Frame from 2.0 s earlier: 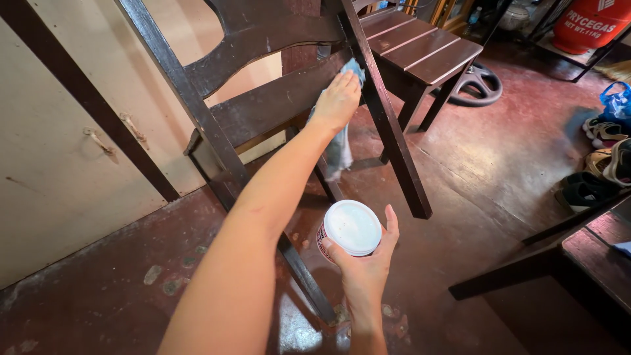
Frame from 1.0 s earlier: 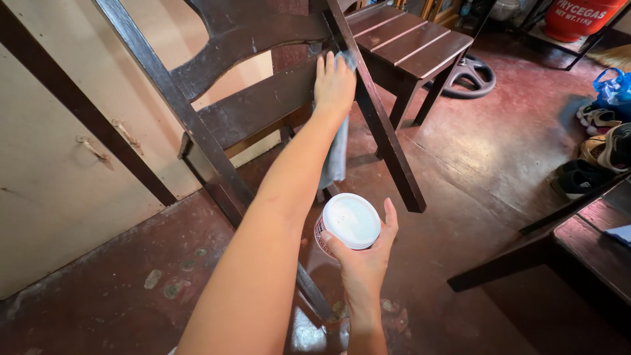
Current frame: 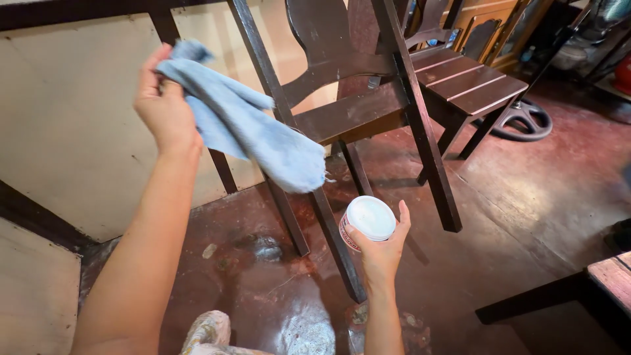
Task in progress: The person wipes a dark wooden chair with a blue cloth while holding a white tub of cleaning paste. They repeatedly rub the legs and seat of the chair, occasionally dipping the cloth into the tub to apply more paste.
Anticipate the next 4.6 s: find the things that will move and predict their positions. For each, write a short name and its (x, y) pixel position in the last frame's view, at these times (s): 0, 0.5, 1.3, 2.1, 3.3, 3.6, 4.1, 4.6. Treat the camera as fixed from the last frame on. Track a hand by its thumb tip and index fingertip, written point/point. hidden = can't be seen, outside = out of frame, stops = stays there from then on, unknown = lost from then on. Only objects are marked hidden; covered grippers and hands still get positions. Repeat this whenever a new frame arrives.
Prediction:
light blue cloth: (242, 123) (235, 101) (271, 172) (291, 203) (292, 144) (272, 174) (288, 141) (294, 142)
white tub of cleaning paste: (368, 222) (358, 222) (350, 219) (358, 224) (370, 231) (370, 230) (369, 228) (361, 221)
left hand: (175, 68)/(170, 43) (217, 95)/(230, 72) (281, 114)/(287, 98) (300, 171)/(312, 163) (295, 166)/(306, 161) (294, 158)/(304, 132) (295, 155)/(307, 139) (295, 163)/(308, 146)
right hand: (348, 229)/(401, 201) (338, 230)/(391, 199) (329, 228)/(381, 197) (337, 234)/(391, 202) (350, 239)/(403, 208) (350, 239)/(403, 208) (350, 239)/(403, 208) (341, 229)/(393, 200)

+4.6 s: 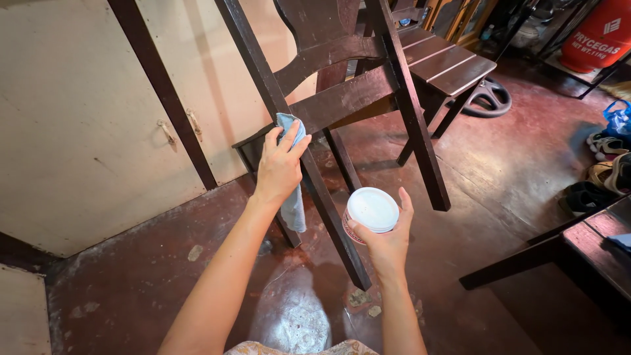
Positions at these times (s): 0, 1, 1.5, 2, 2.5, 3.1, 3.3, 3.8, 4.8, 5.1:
light blue cloth: (292, 133) (308, 175) (304, 179) (269, 184) (269, 174) (271, 130) (256, 164) (242, 110) (265, 173) (290, 175)
left hand: (293, 156)/(308, 138) (298, 132)/(303, 108) (310, 138)/(322, 133) (273, 120)/(277, 117) (277, 126)/(279, 111) (250, 132)/(258, 118) (241, 128)/(253, 119) (230, 120)/(239, 105) (282, 119)/(291, 104) (286, 142)/(302, 128)

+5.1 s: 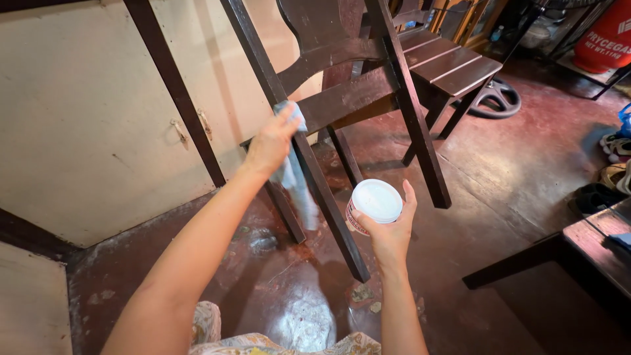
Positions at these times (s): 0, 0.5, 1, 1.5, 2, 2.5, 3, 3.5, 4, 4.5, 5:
light blue cloth: (292, 168) (290, 236) (347, 322) (303, 213) (283, 193) (281, 174) (284, 175) (290, 182) (287, 184) (285, 175) (291, 180)
white tub of cleaning paste: (375, 205) (393, 216) (412, 221) (406, 218) (390, 214) (381, 210) (374, 209) (371, 212) stops
left hand: (288, 137)/(303, 124) (310, 189)/(323, 176) (358, 297)/(367, 283) (303, 180)/(313, 170) (294, 143)/(304, 134) (296, 137)/(299, 139) (277, 140)/(299, 123) (286, 154)/(308, 141) (282, 144)/(303, 133) (279, 143)/(300, 131) (285, 151)/(307, 138)
right hand: (357, 215)/(406, 183) (374, 222)/(426, 194) (394, 223)/(445, 202) (388, 221)/(438, 198) (373, 218)/(421, 192) (364, 216)/(410, 187) (358, 216)/(404, 187) (353, 218)/(399, 188) stops

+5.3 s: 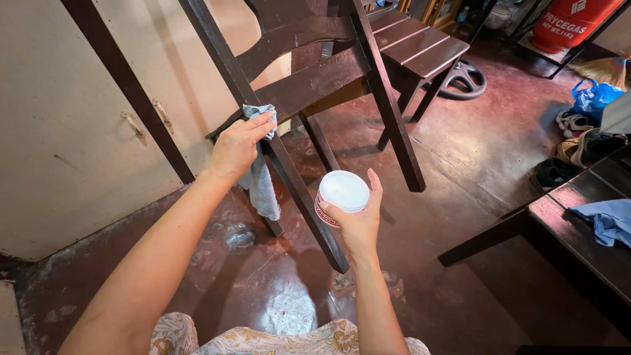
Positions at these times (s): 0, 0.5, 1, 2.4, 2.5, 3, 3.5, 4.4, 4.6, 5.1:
light blue cloth: (258, 170) (248, 166) (251, 164) (265, 167) (267, 165) (268, 162) (280, 172) (278, 181) (276, 187) (280, 213)
white tub of cleaning paste: (342, 196) (343, 193) (344, 195) (340, 193) (341, 193) (336, 193) stops
left hand: (251, 139)/(274, 124) (241, 120)/(264, 105) (244, 127)/(267, 115) (286, 105)/(288, 106) (291, 113)/(297, 113) (250, 110)/(250, 97) (278, 125)/(283, 121) (296, 124)/(299, 118) (308, 144)/(313, 133) (327, 185)/(337, 174)
right hand: (323, 206)/(368, 170) (324, 204)/(370, 169) (324, 203)/(371, 170) (321, 201)/(367, 166) (321, 202)/(368, 167) (316, 204)/(362, 167) stops

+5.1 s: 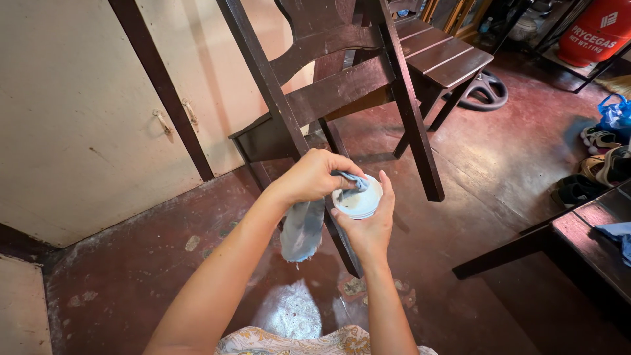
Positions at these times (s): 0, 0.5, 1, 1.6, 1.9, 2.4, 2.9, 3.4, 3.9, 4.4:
light blue cloth: (305, 215) (306, 201) (299, 208) (224, 141) (271, 173) (265, 158) (280, 174) (260, 163) (261, 156) (267, 158)
left hand: (353, 190)/(363, 180) (334, 162)/(343, 154) (348, 186)/(357, 178) (273, 97)/(282, 87) (284, 137)/(302, 132) (275, 118)/(296, 108) (284, 121)/(298, 113) (281, 120)/(287, 118) (276, 98)/(283, 95) (287, 106)/(290, 108)

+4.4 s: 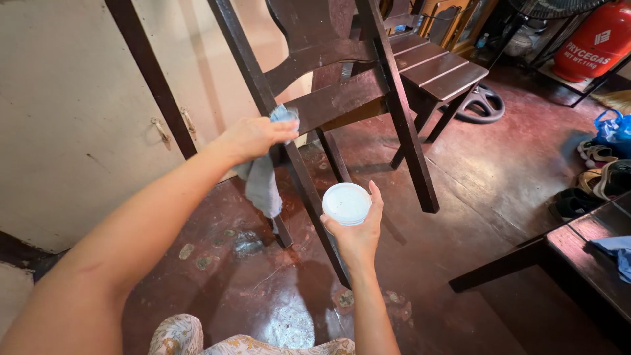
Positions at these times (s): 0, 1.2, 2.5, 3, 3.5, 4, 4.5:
light blue cloth: (261, 171) (253, 155) (244, 173) (255, 170) (294, 233) (317, 310) (277, 181)
white tub of cleaning paste: (347, 205) (347, 206) (346, 206) (349, 205) (377, 209) (392, 213) (381, 212)
left hand: (281, 120)/(285, 122) (267, 108)/(278, 91) (264, 123)/(289, 119) (274, 124)/(285, 113) (303, 200)/(316, 182) (340, 293)/(357, 295) (277, 157)/(299, 145)
right hand: (324, 219)/(372, 183) (326, 222)/(373, 186) (324, 220)/(372, 184) (327, 220)/(376, 184) (355, 217)/(407, 189) (371, 217)/(423, 194) (358, 217)/(411, 191)

